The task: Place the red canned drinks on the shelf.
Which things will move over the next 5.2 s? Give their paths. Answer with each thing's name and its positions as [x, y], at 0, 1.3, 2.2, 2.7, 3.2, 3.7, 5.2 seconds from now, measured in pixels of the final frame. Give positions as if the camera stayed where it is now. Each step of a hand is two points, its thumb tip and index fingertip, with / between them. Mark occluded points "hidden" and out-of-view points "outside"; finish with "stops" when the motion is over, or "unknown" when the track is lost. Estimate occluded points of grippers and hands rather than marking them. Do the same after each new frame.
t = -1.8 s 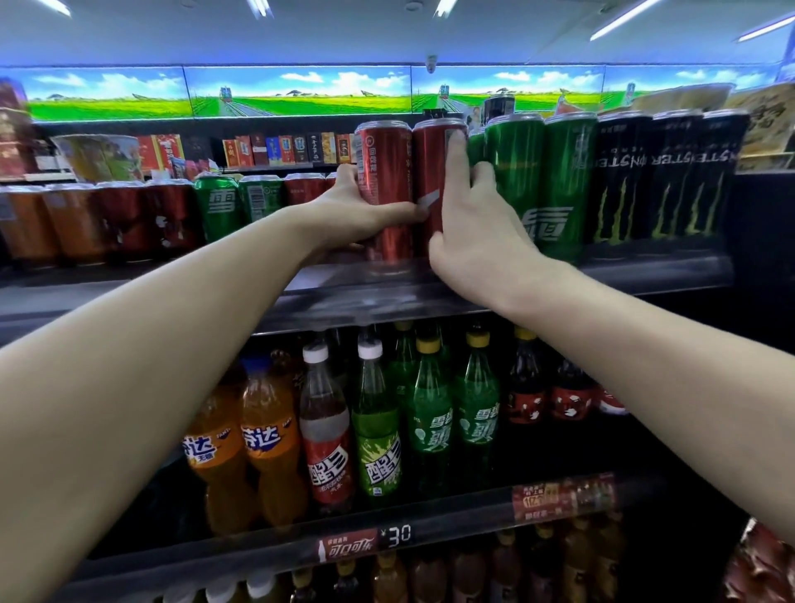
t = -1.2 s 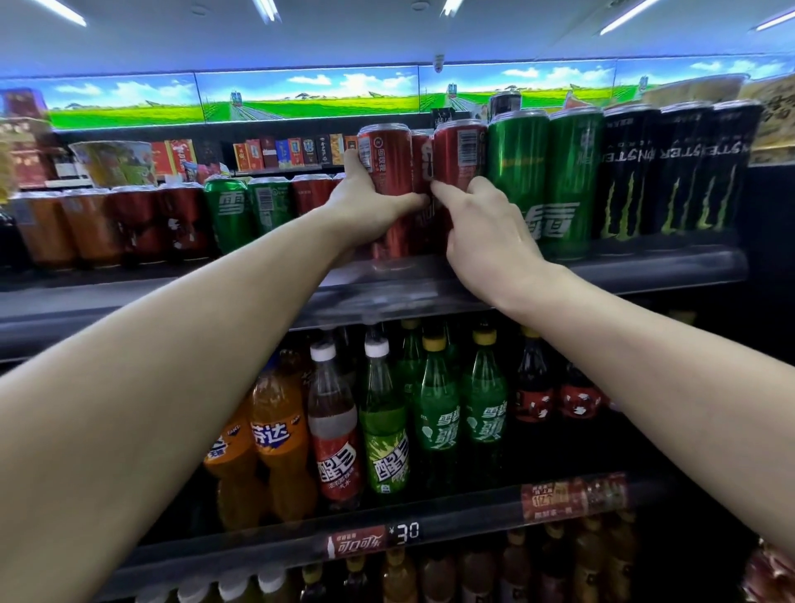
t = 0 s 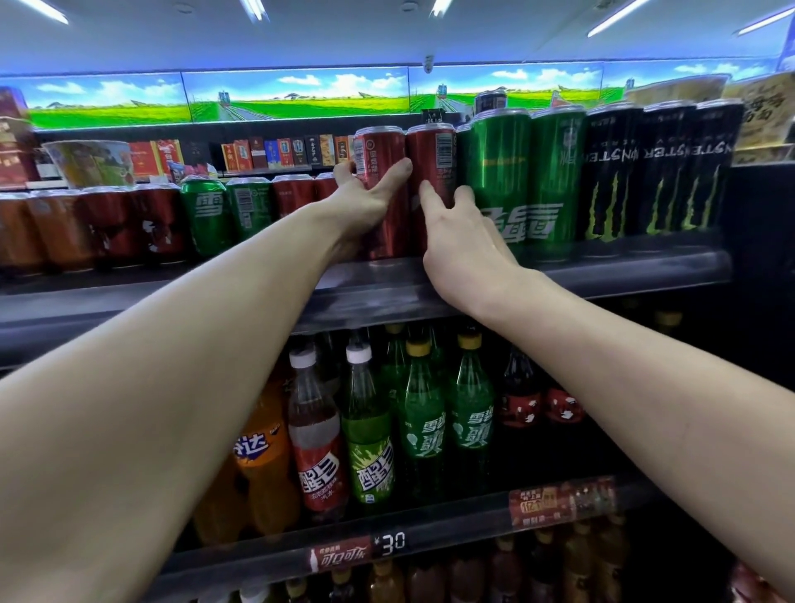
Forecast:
left hand: [418, 155]/[356, 163] [363, 98]/[346, 148] outside outside outside outside outside
right hand: [452, 247]/[433, 175] [400, 220]/[396, 194] outside outside outside outside outside

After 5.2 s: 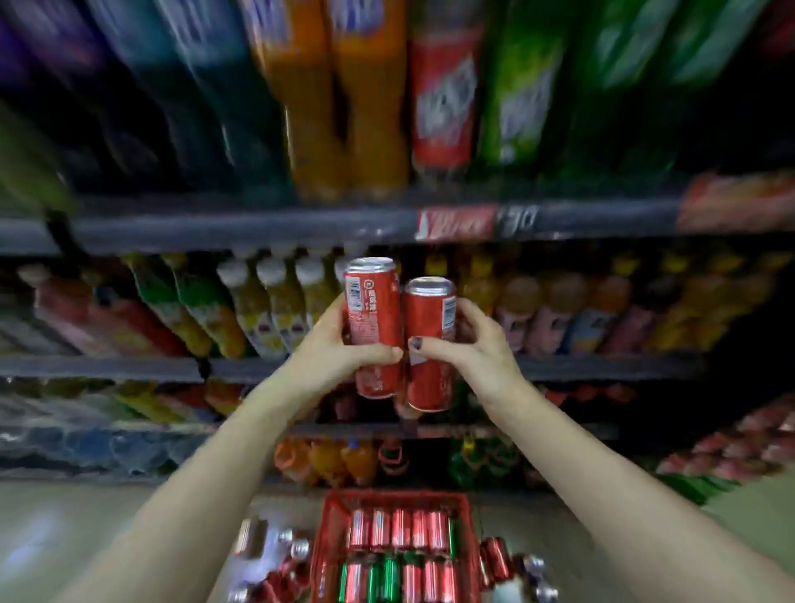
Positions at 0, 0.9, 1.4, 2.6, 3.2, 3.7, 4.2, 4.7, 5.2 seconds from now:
tall red cola can: [374, 327] hidden outside outside hidden hidden hidden hidden hidden
short red cola can: [439, 531] [439, 531] [439, 531] [439, 531] [439, 531] [439, 531] [439, 531] [438, 518] [423, 523]

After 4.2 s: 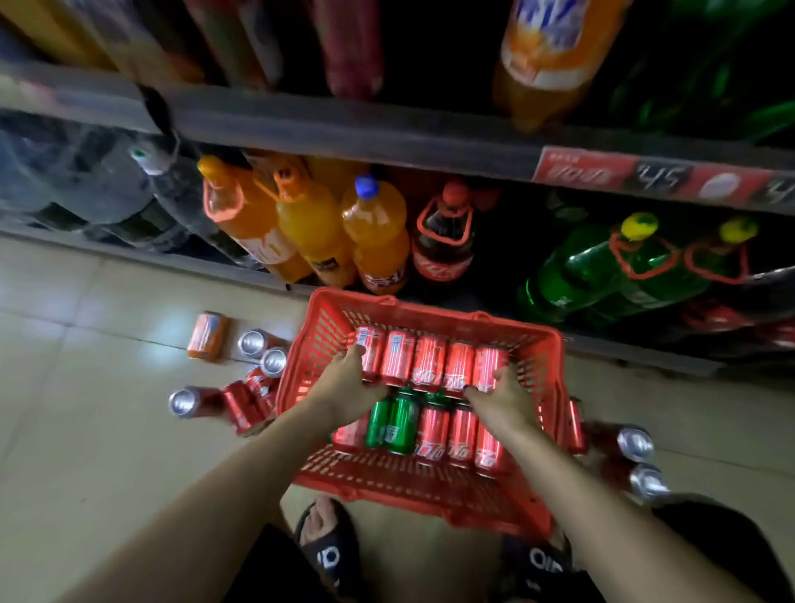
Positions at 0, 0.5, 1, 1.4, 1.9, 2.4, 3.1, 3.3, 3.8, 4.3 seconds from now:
short red cola can: [397, 357] [397, 357] [397, 357] [397, 357] [403, 353] [427, 356] [422, 357] [426, 359] [431, 359] [419, 359]
short red cola can: [489, 369] [489, 367] [466, 370] [447, 365] [465, 365] [469, 367] [455, 368] [458, 372] [465, 375] [452, 374]
left hand: [383, 386]/[364, 357] [385, 359]/[345, 332] [392, 368]/[369, 359] [386, 371]/[368, 361] [418, 347]/[412, 352] [444, 357]/[432, 348] [442, 363]/[418, 343] [447, 365]/[422, 344] [449, 365]/[433, 350] [450, 363]/[422, 337]
right hand: [466, 386]/[490, 380] [464, 364]/[505, 362] [453, 362]/[468, 361] [426, 357]/[451, 353] [450, 356]/[465, 357] [452, 356]/[467, 350] [439, 359]/[465, 356] [446, 364]/[454, 366] [460, 354]/[447, 365] [449, 347]/[433, 355]

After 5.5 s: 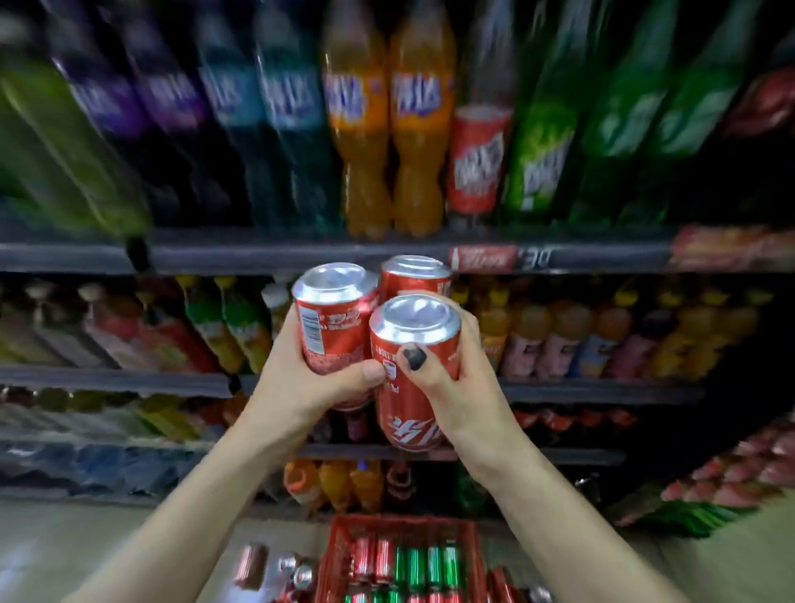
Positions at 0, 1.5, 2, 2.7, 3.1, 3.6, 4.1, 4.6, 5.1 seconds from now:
short red cola can: [337, 333] outside outside outside outside outside outside outside outside
short red cola can: [415, 370] outside outside outside outside outside outside outside outside
short red cola can: [415, 283] outside outside hidden hidden hidden outside outside outside
left hand: [393, 363]/[355, 293] outside outside outside outside outside outside outside outside
right hand: [400, 370]/[408, 302] outside outside outside outside outside outside outside outside

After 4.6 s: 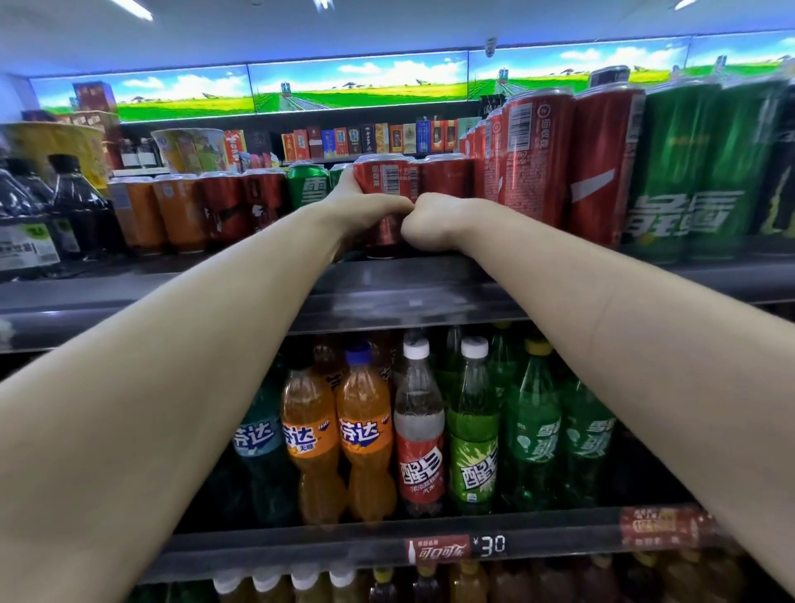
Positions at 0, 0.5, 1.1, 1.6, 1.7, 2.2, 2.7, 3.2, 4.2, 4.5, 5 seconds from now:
short red cola can: [383, 203] [408, 200] [455, 191] [456, 192] [456, 191] hidden hidden hidden hidden hidden hidden
short red cola can: [446, 194] [458, 181] hidden hidden hidden hidden hidden hidden hidden hidden hidden
short red cola can: [410, 187] [405, 190] [399, 194] [397, 202] [397, 202] hidden hidden hidden hidden hidden hidden
left hand: [424, 206]/[389, 182] [398, 233]/[400, 217] [387, 232]/[415, 219] [380, 240]/[392, 218] [375, 225]/[390, 209] [267, 532]/[280, 509] outside outside outside outside outside
right hand: [412, 224]/[415, 221] [432, 229]/[419, 197] [413, 227]/[420, 201] [411, 228]/[417, 204] [413, 222]/[415, 195] [319, 494]/[319, 476] outside outside outside outside outside

